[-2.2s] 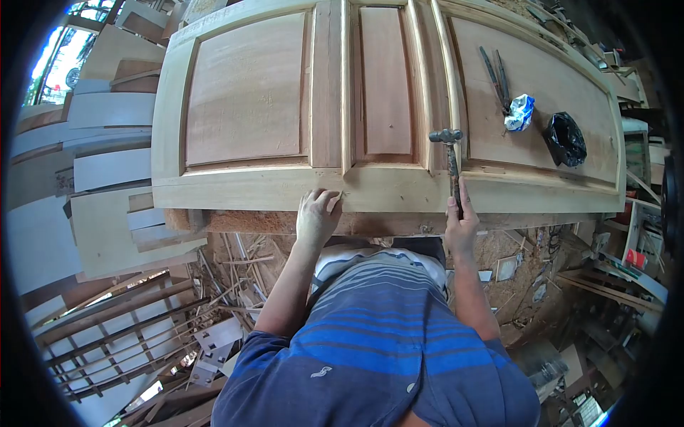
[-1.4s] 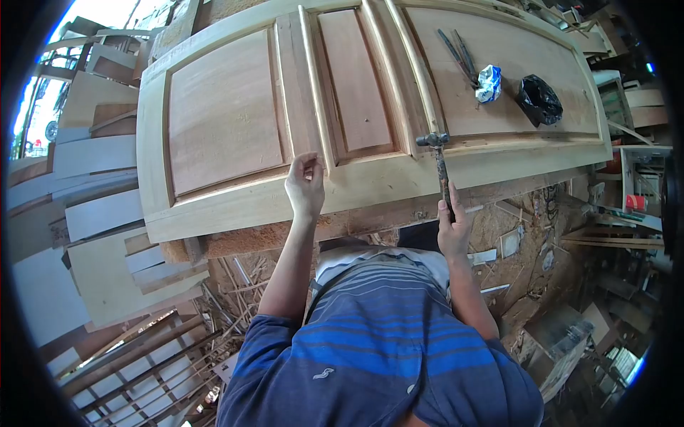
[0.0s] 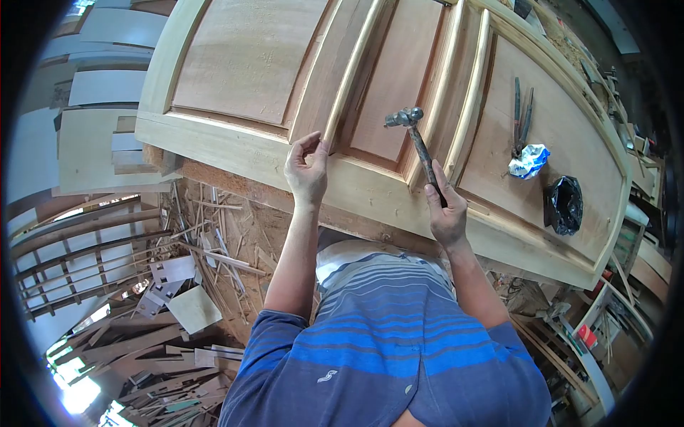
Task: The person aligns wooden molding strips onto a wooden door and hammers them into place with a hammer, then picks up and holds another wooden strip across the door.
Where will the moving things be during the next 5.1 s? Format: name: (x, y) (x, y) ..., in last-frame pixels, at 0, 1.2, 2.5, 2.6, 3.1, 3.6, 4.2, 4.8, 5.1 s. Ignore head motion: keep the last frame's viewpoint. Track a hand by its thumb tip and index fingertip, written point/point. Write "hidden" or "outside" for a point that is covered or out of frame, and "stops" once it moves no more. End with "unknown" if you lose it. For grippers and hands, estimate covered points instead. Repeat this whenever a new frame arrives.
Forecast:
metal ball-peen hammer: (421, 148) (389, 145) (354, 148) (355, 152) (352, 147) (387, 151) (389, 157) (355, 152) (353, 150)
left hand: (321, 142)/(315, 132) (323, 134)/(320, 128) (328, 137)/(310, 118) (329, 137)/(310, 118) (329, 136)/(310, 118) (334, 144)/(318, 130) (333, 146)/(324, 138) stops
right hand: (428, 187)/(436, 160) (402, 184)/(406, 154) (383, 184)/(370, 157) (381, 186)/(371, 161) (382, 183)/(368, 156) (399, 190)/(400, 162) (400, 193)/(403, 168) (383, 184)/(373, 158) (383, 185)/(371, 159)

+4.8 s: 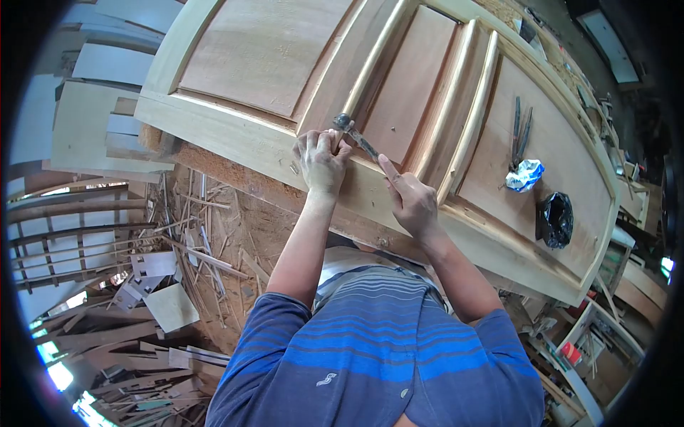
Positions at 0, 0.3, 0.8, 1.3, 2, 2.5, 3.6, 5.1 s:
metal ball-peen hammer: (367, 147) (365, 145) (365, 140) (364, 146) (363, 146) (381, 148) (361, 147) (401, 58)
left hand: (342, 142)/(333, 134) (341, 142)/(332, 134) (342, 143)/(332, 134) (342, 143)/(333, 134) (343, 143)/(332, 133) (342, 146)/(331, 137) (343, 140)/(331, 133) (371, 82)/(362, 76)
right hand: (391, 182)/(384, 154) (391, 182)/(383, 155) (389, 180)/(382, 152) (392, 181)/(379, 154) (392, 183)/(381, 153) (388, 183)/(383, 157) (388, 182)/(376, 155) (415, 91)/(411, 63)

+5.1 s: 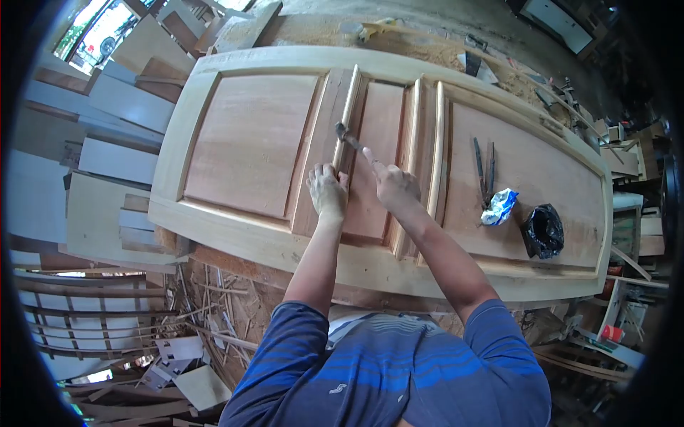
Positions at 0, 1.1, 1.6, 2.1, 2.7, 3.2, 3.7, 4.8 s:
metal ball-peen hammer: (359, 148) (366, 82) (434, 139) (417, 143) (433, 147) (473, 234) stops
left hand: (341, 175)/(333, 171) (344, 150)/(339, 133) (355, 106)/(349, 96) (361, 75)/(352, 72) (348, 177)/(345, 165) (338, 183)/(334, 169) (341, 175)/(336, 164) (341, 174)/(336, 163)
right hand: (377, 175)/(367, 151) (376, 95)/(372, 76) (428, 151)/(445, 135) (419, 156)/(431, 140) (433, 169)/(441, 154) (473, 256)/(481, 245) (478, 184)/(484, 178) (483, 89)/(472, 79)

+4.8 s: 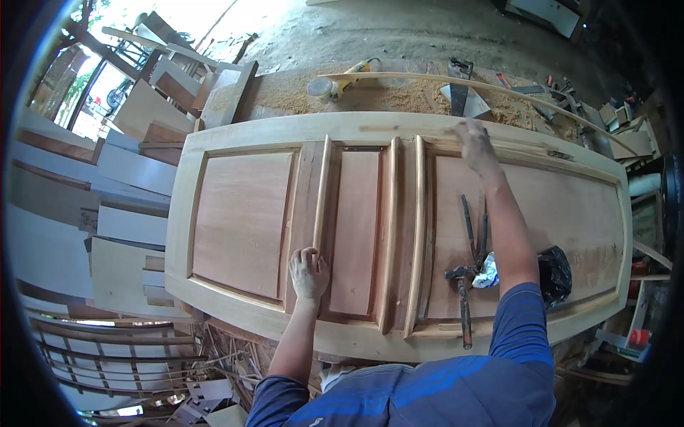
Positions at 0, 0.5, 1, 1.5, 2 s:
long thin wooden molding strip: (502, 140) (402, 259) (339, 394) (350, 409) outside
left hand: (320, 260)/(314, 251) (322, 264)/(316, 257) (338, 346)/(351, 321) (293, 373)/(305, 362) (324, 416)/(336, 406)
right hand: (465, 137)/(450, 128) (368, 267)/(341, 249) (297, 382)/(283, 374) outside outside

